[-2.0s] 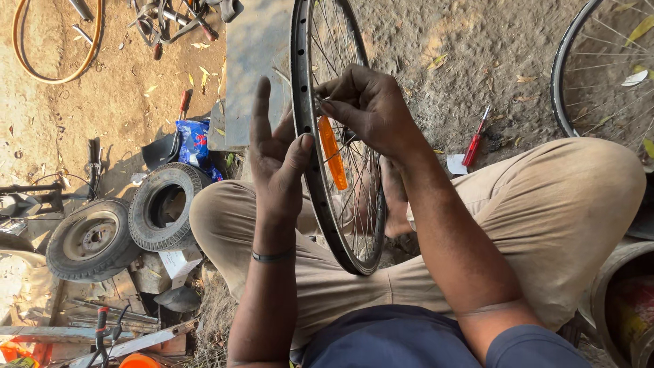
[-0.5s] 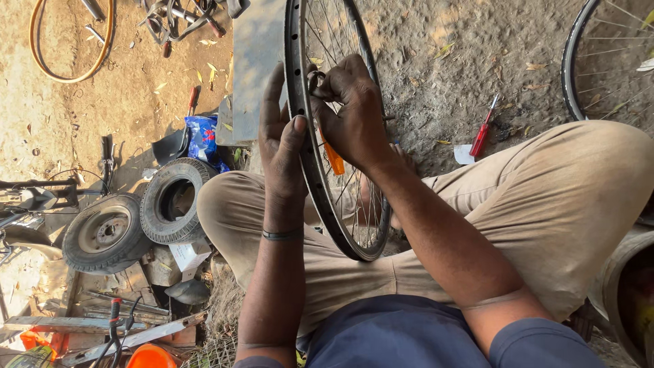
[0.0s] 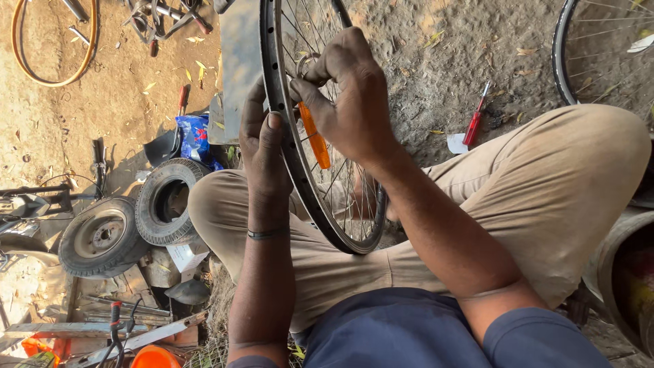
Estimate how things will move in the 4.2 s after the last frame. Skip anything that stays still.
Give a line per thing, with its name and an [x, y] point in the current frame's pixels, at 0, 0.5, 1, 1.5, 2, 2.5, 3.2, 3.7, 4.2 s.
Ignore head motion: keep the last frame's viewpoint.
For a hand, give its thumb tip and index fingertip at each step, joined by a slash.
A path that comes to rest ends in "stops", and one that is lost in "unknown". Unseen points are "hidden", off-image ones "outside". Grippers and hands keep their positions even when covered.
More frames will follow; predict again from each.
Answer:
bicycle wheel with orange reflector: [325, 107] [330, 110] [314, 109] [290, 113] [293, 115] [297, 116] stops
small round metal spoke wrench: [306, 67] [337, 57] [322, 89] [278, 98] [254, 109] [250, 110] [245, 106] [251, 104] [258, 107]
left hand: [274, 118]/[270, 77] [328, 141]/[330, 127] [304, 127]/[314, 122] [264, 122]/[266, 99] [270, 137]/[263, 122] [216, 130]/[227, 113] [216, 126]/[225, 101] [221, 125]/[230, 103] [238, 122]/[241, 108]
right hand: [299, 83]/[317, 84] [336, 50]/[337, 61] [324, 70]/[322, 81] [265, 110]/[270, 86] [251, 124]/[247, 97] [249, 125]/[245, 102] [255, 121]/[253, 108] [253, 116]/[250, 97] [263, 111]/[259, 93]

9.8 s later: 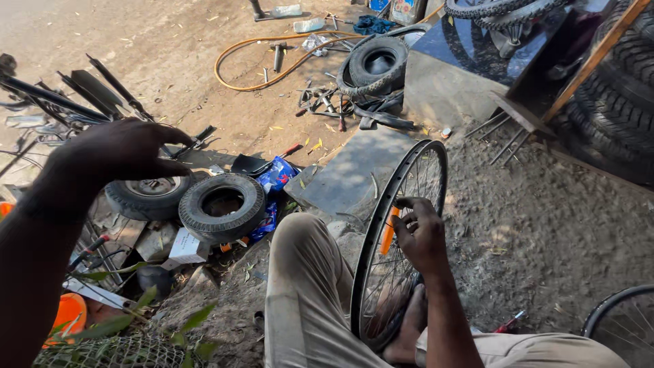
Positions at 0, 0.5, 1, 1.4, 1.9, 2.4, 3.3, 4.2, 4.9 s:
bicycle wheel with orange reflector: [401, 245] [404, 240] [406, 232] [404, 229] [402, 229] [403, 230] [401, 234] [399, 232] [393, 239]
small round metal spoke wrench: hidden hidden [390, 216] [386, 214] [389, 216] [383, 233] [382, 233] [382, 233] [371, 226]
left hand: [183, 175]/[184, 144] [382, 196]/[383, 185] [370, 225]/[374, 221] [371, 221]/[374, 202] [371, 218]/[376, 206] [366, 233]/[371, 230] [368, 230]/[375, 227] [370, 229]/[373, 227] [353, 223]/[357, 221]
right hand: [394, 217]/[399, 200] [393, 217]/[397, 204] [390, 221]/[395, 219] [384, 220]/[389, 219] [385, 222]/[395, 222] [379, 246]/[384, 234] [385, 240]/[387, 226] [377, 239]/[382, 231] [370, 232]/[380, 227]

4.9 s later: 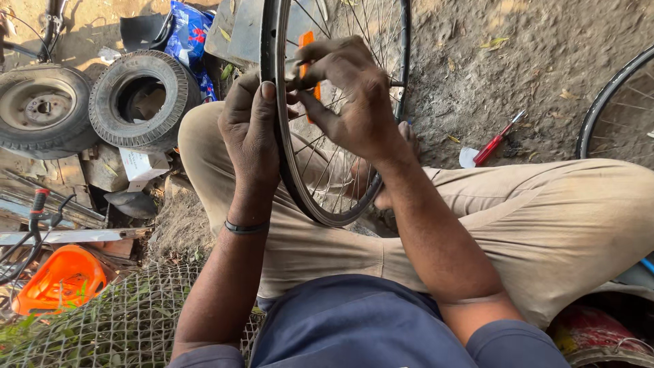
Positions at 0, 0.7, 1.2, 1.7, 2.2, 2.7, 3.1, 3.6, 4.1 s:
small round metal spoke wrench: [294, 80] [295, 78] [295, 82] [295, 81] [291, 76] [290, 75] [288, 79] [289, 78] [313, 61]
left hand: [265, 85]/[275, 75] [264, 88]/[276, 78] [263, 88]/[275, 78] [262, 86]/[278, 70] [260, 91]/[274, 71] [262, 90]/[271, 72] [258, 91]/[259, 66] [257, 90]/[258, 62] [282, 128]/[290, 108]
right hand: [298, 90]/[308, 78] [285, 98]/[294, 84] [293, 100]/[294, 64] [286, 101]/[295, 89] [289, 89]/[292, 70] [289, 90]/[299, 77] [285, 95]/[295, 90] [279, 95]/[292, 91] [315, 71]/[322, 59]

